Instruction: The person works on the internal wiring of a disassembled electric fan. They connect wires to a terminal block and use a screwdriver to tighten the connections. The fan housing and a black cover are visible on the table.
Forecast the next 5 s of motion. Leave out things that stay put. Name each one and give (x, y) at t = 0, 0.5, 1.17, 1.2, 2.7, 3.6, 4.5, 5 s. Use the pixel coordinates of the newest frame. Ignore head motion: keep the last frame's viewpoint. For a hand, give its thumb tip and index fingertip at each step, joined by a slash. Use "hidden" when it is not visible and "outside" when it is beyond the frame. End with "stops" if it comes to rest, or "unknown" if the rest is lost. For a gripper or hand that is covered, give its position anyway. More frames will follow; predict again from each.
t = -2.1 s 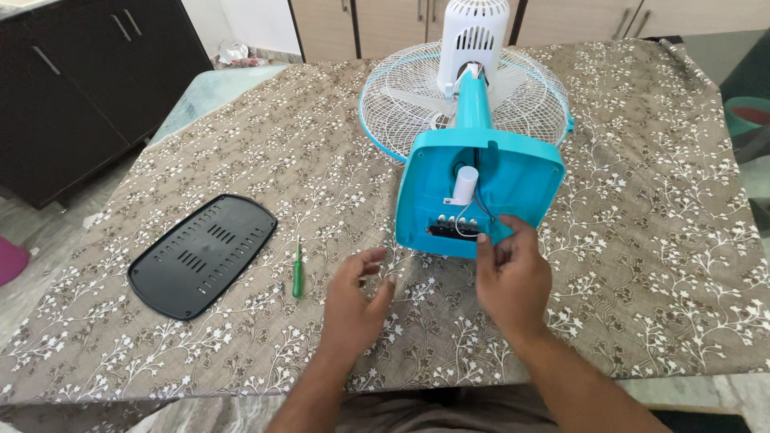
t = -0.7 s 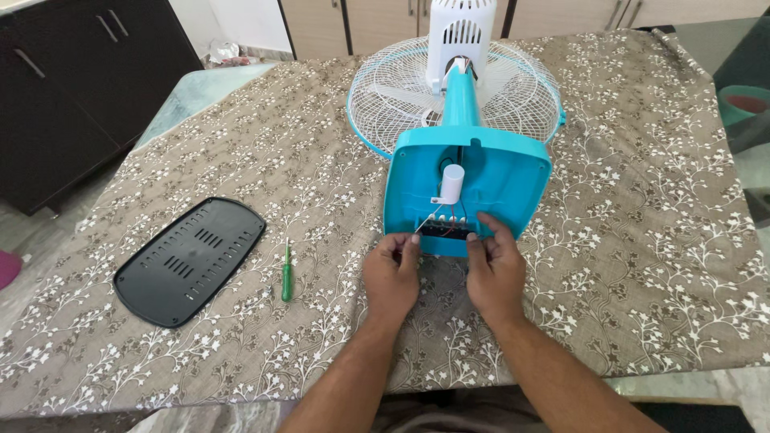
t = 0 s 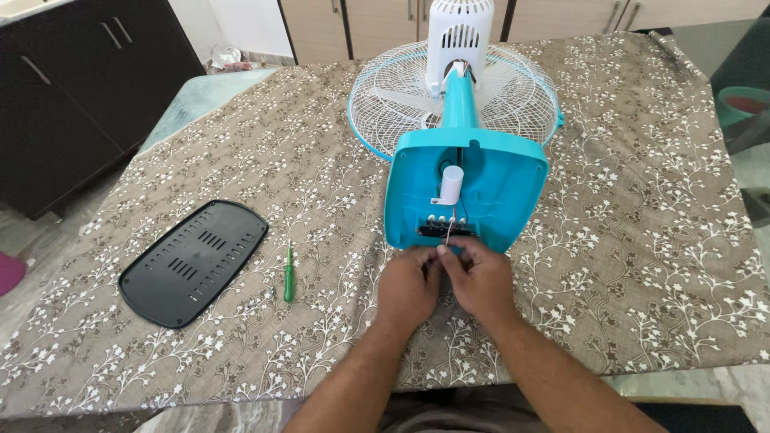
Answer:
thin white wire: (450, 226) (465, 219) (456, 226) stops
left hand: (439, 261)/(440, 253) (432, 253)/(431, 251) (439, 257)/(436, 255) (439, 258)/(436, 255) (437, 254)/(434, 253) (431, 246)/(425, 267) (431, 252)/(429, 252) (440, 255)/(438, 256)
right hand: (443, 252)/(448, 245) (460, 245)/(454, 241) (447, 252)/(443, 253) stops

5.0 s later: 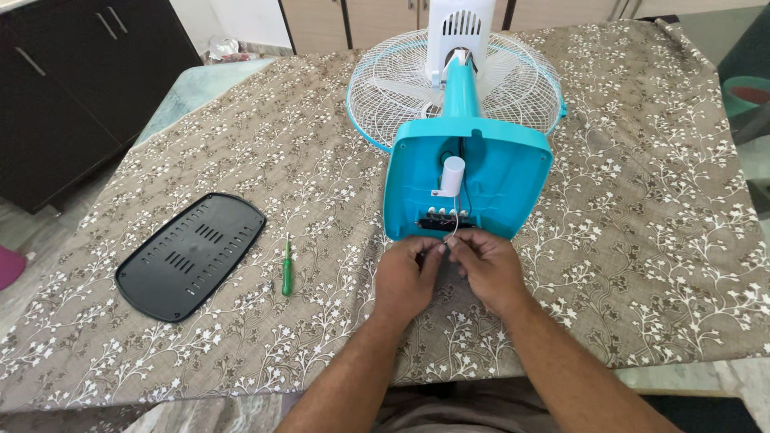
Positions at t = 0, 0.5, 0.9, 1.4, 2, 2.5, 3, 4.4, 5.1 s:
thin white wire: (457, 218) (477, 204) (472, 194) (470, 190) (468, 191) (469, 192) (472, 192) (455, 214) (456, 217)
thin dark red wire: (468, 204) (470, 196) (458, 200) (450, 198) (445, 199) stops
left hand: (441, 247)/(439, 248) (446, 255)/(444, 239) (451, 258)/(443, 227) (449, 259)/(440, 229) (448, 259)/(439, 229) (448, 259)/(438, 229) (448, 259)/(438, 229) (440, 250)/(441, 240) (442, 250)/(439, 242)
right hand: (452, 241)/(445, 241) (476, 224)/(471, 223) (471, 208)/(470, 210) (466, 205)/(470, 211) (465, 206)/(473, 211) (466, 205)/(470, 213) (466, 207)/(469, 220) (456, 237)/(461, 244) (453, 240)/(452, 248)

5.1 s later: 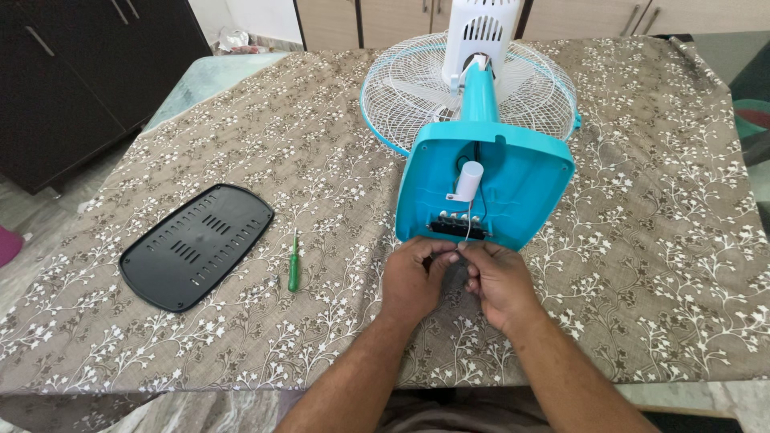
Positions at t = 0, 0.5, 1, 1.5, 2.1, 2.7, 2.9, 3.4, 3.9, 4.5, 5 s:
thin white wire: (469, 223) (471, 224) (472, 223) (470, 220) (473, 221) (490, 204) stops
left hand: (454, 255)/(452, 247) (455, 258)/(453, 246) (448, 247)/(450, 246) (452, 251)/(451, 257) (457, 260)/(453, 263) (448, 245)/(446, 244) stops
right hand: (464, 246)/(463, 254) (467, 246)/(464, 252) (462, 250)/(455, 247) (465, 246)/(461, 244) (467, 245)/(466, 242) (488, 219)/(492, 218) (485, 220)/(488, 220) (484, 223)/(488, 223) (482, 220)/(486, 221) (480, 219)/(483, 223) (484, 228)/(485, 225)

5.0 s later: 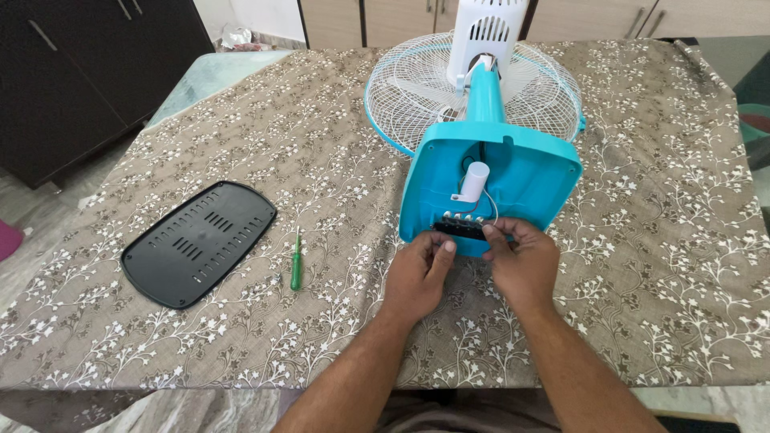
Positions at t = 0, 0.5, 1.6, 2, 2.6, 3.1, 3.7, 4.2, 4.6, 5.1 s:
right hand: (488, 230)/(488, 227) (486, 224)/(486, 223) (486, 222)/(487, 224) (485, 221)/(487, 222) (483, 221)/(487, 222) (486, 219)/(489, 221) (484, 219)/(486, 219) (472, 233)/(484, 219) (479, 227)/(500, 213) (472, 239)/(505, 213)

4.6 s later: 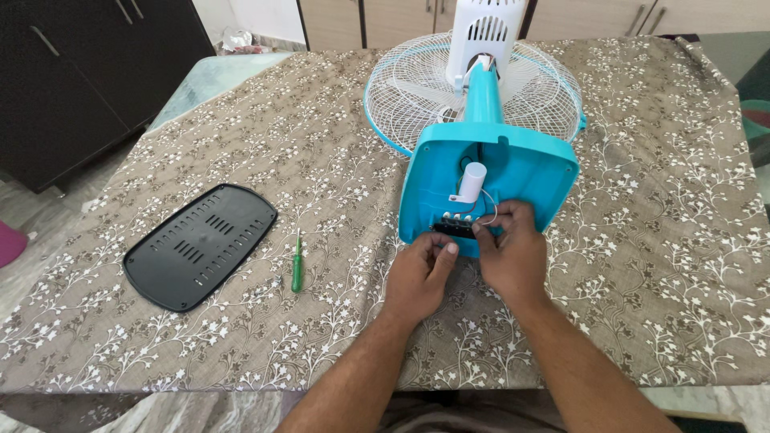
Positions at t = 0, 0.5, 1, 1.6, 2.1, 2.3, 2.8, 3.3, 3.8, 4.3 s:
right hand: (479, 227)/(500, 213) (472, 239)/(505, 212) (477, 225)/(504, 212) (460, 242)/(486, 212) (487, 227)/(511, 211) (485, 228)/(503, 213) (477, 221)/(490, 215) (474, 224)/(467, 229) (468, 230)/(463, 232) (483, 222)/(480, 223)

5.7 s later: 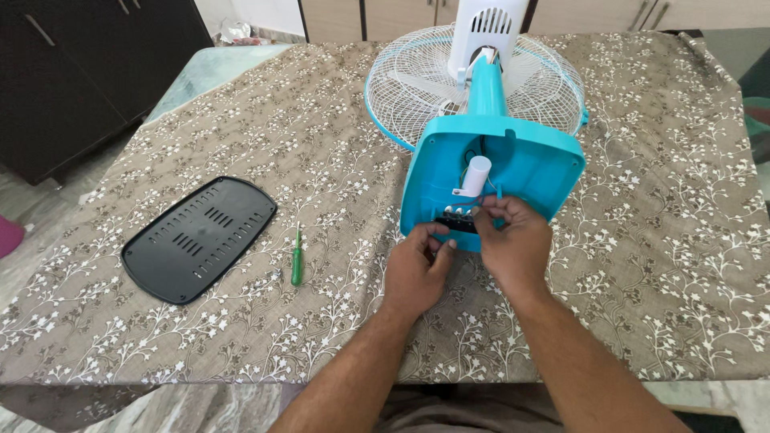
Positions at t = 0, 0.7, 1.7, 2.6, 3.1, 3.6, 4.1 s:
left hand: (452, 245)/(443, 232) (452, 246)/(434, 218) (462, 259)/(460, 228) (453, 249)/(436, 217) stops
right hand: (476, 208)/(481, 204) (476, 210)/(474, 204) (464, 221)/(468, 209) (473, 203)/(477, 202) (470, 203)/(475, 203) stops

